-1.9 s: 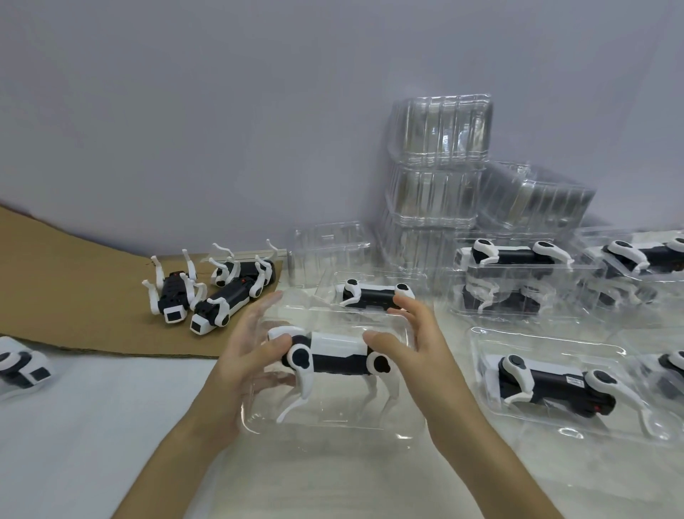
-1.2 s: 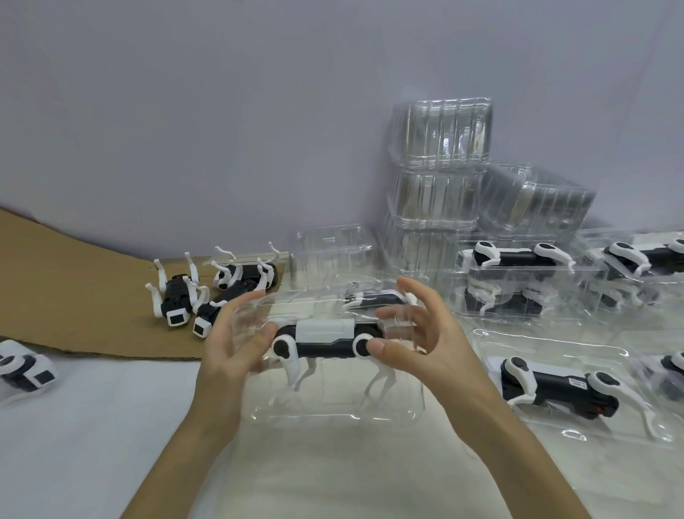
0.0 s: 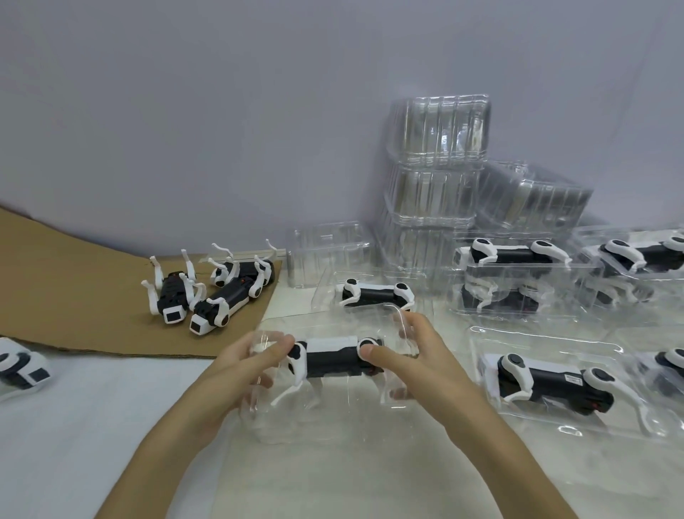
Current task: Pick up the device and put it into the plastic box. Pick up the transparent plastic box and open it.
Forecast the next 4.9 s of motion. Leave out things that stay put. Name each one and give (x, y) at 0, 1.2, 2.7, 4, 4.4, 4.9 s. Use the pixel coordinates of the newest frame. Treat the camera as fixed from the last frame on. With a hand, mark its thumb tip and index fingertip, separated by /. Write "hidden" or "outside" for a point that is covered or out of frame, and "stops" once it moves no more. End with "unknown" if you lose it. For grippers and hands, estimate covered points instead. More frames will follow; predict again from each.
robot dog in clear plastic box: (336, 366) (348, 398) (375, 269) (388, 272) stops
left hand: (298, 336)/(293, 342) (288, 370)/(286, 357) (309, 336)/(301, 300) (335, 323)/(319, 290) stops
right hand: (358, 341)/(386, 307) (340, 456)/(356, 385) (364, 295)/(361, 285) (364, 208)/(349, 207) (381, 230)/(382, 234) (385, 240)/(385, 242)

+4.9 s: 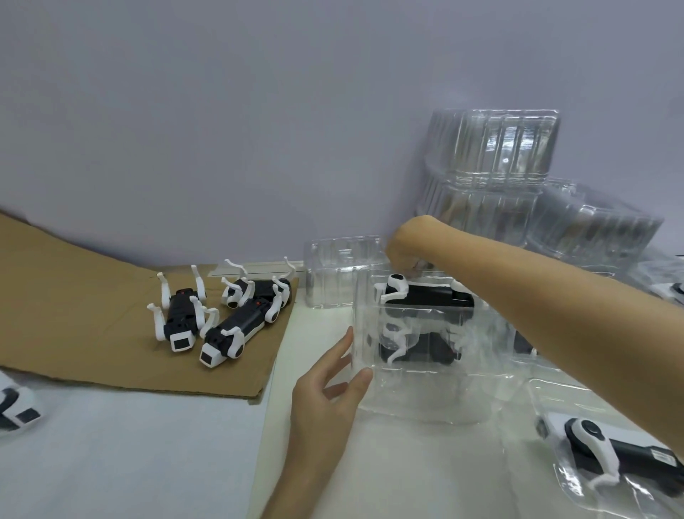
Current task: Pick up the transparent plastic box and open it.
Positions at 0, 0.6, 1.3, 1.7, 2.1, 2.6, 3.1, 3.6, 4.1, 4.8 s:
robot dog in clear plastic box: (424, 302) (421, 305) (419, 306) (411, 482) (413, 466) stops
stack of clear plastic trays: (497, 144) (497, 144) (497, 144) (497, 144) (497, 144) (507, 141) outside outside outside outside
stack of clear plastic trays: (591, 225) (591, 225) (591, 225) (591, 225) (591, 225) (591, 225) (591, 225) (591, 225) (577, 219) (586, 218)
left hand: (369, 370)/(353, 329) (362, 355)/(349, 323) (315, 348)/(332, 342) (291, 347)/(316, 342) (329, 357)/(344, 355) (331, 359)/(349, 363) (317, 360)/(336, 365) (304, 352)/(326, 357) (310, 354)/(330, 360) (314, 354)/(333, 361)
right hand: (418, 264)/(421, 269) (404, 272)/(412, 279) (400, 345)/(357, 253) outside/(321, 419) (395, 220)/(413, 149) (468, 151)/(486, 134) outside (675, 193)/(670, 222) (544, 226)/(557, 201) (409, 273)/(405, 278)

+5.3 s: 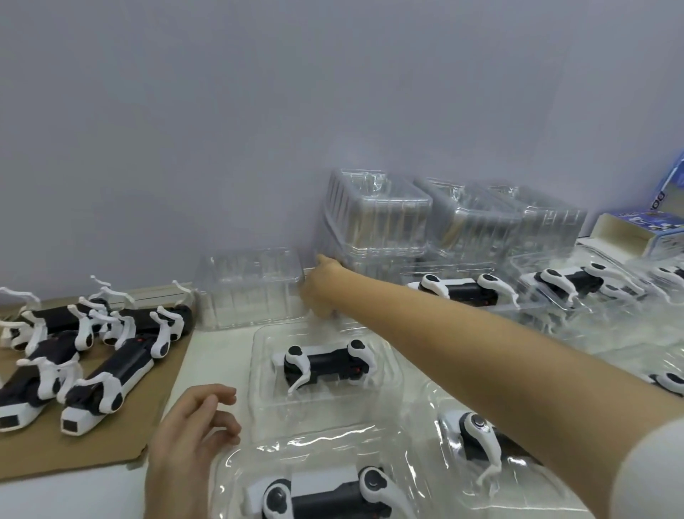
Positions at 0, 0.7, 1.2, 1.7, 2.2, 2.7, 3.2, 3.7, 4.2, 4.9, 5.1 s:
robot dog in clear plastic box: (464, 291) (464, 291) (464, 291) (464, 291) (464, 291) (464, 291) (440, 294) (419, 233) (399, 259) stops
robot dog in clear plastic box: (447, 335) (447, 335) (447, 335) (447, 335) (447, 335) (447, 335) (447, 335) (447, 335) (447, 335) (443, 332) (442, 303)
stack of clear plastic trays: (378, 211) (429, 209) (433, 204) (465, 199) (511, 199) (517, 199) stops
stack of clear plastic trays: (374, 268) (421, 258) (416, 260) (450, 253) (491, 243) (500, 252) stops
stack of clear plastic trays: (468, 218) (518, 218) (523, 216) (557, 213) (607, 219) (628, 218) stops
right hand: (324, 299)/(309, 288) (367, 303)/(376, 300) (365, 270)/(367, 270) (402, 267)/(402, 262) (447, 266)/(449, 265) (379, 243)/(384, 272) (438, 325)/(420, 283) (426, 246)/(413, 231) (397, 260)/(394, 245) (452, 372)/(435, 329) (452, 330)/(437, 302)

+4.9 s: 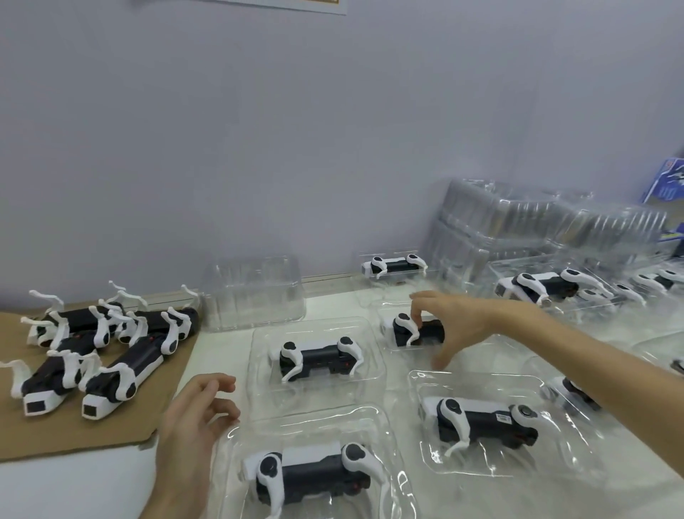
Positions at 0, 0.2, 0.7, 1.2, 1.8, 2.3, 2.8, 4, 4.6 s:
robot dog in clear plastic box: (312, 476) (312, 476) (312, 476) (312, 476) (312, 476) (312, 476) (312, 476) (337, 459) (447, 380)
robot dog in clear plastic box: (318, 360) (318, 360) (318, 360) (316, 361) (414, 304) (420, 312) stops
robot dog in clear plastic box: (425, 331) (424, 304) (382, 238) stops
robot dog in clear plastic box: (485, 424) (485, 424) (485, 424) (485, 424) (485, 424) (485, 424) (465, 390) (421, 278) (421, 278)
left hand: (213, 383)/(234, 386) (214, 381)/(234, 385) (219, 381)/(239, 386) (224, 384)/(245, 384) (222, 382)/(243, 376) (219, 382)/(241, 379) (223, 386)/(243, 387) (212, 386)/(230, 385) (217, 386)/(239, 387)
right hand: (433, 367)/(418, 328) (432, 328)/(419, 302) (393, 254)/(393, 248) (306, 359)/(303, 312) (410, 333)/(397, 299) (428, 407)/(410, 349) (466, 415)/(474, 419) (336, 518)/(325, 504) (423, 395)/(415, 375)

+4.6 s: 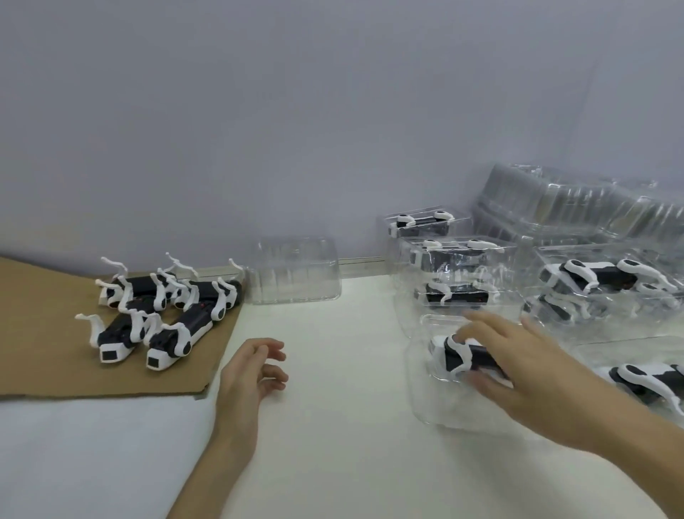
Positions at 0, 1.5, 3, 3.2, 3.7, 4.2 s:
nested empty clear plastic boxes: (292, 270) (321, 329) (330, 334) (333, 332) (257, 315) (276, 321)
empty clear plastic box: hidden hidden hidden hidden (403, 314) (391, 303)
left hand: (260, 350)/(280, 352) (299, 340)/(313, 344) (312, 361)/(334, 351) (315, 366)/(320, 368) (212, 341)/(221, 330) (248, 348)/(234, 375)
right hand: (459, 369)/(452, 351) (324, 350)/(324, 326) (303, 384)/(341, 307) (301, 380)/(340, 312) (372, 338)/(424, 278) (344, 345)/(406, 280)

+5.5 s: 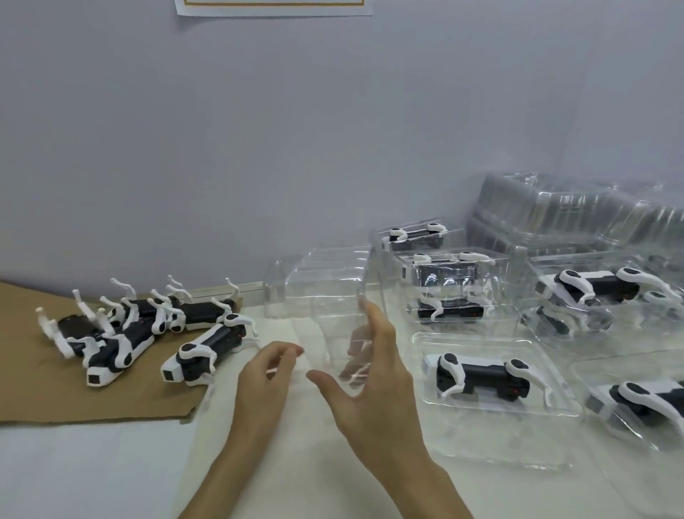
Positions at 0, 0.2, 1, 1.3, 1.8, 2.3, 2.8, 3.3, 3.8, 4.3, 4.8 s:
empty clear plastic box: (340, 316) (338, 336) (269, 364) (266, 360) (271, 363) (269, 378) (274, 383) (272, 372) (267, 366) (297, 471) (266, 460)
empty clear plastic box: hidden hidden (325, 334) (326, 322) (321, 260) (303, 253) (312, 270) (310, 283) (289, 302) stops
left hand: (288, 351)/(304, 355) (275, 351)/(295, 351) (251, 375)/(254, 393) (234, 383)/(241, 367) (246, 422)/(231, 411) (236, 404)/(216, 413) (237, 399)/(219, 414) (239, 417)/(224, 404) (249, 417)/(228, 405) (267, 429)/(282, 389) (207, 386)/(217, 381)
right hand: (305, 375)/(357, 299) (306, 370)/(342, 301) (332, 346)/(341, 340) (334, 348)/(332, 336) (343, 288)/(335, 269) (306, 262)/(296, 249) (289, 248)/(300, 232) (279, 269)/(295, 254) (290, 339)/(305, 296) (334, 375)/(326, 327) (325, 402)/(306, 380)

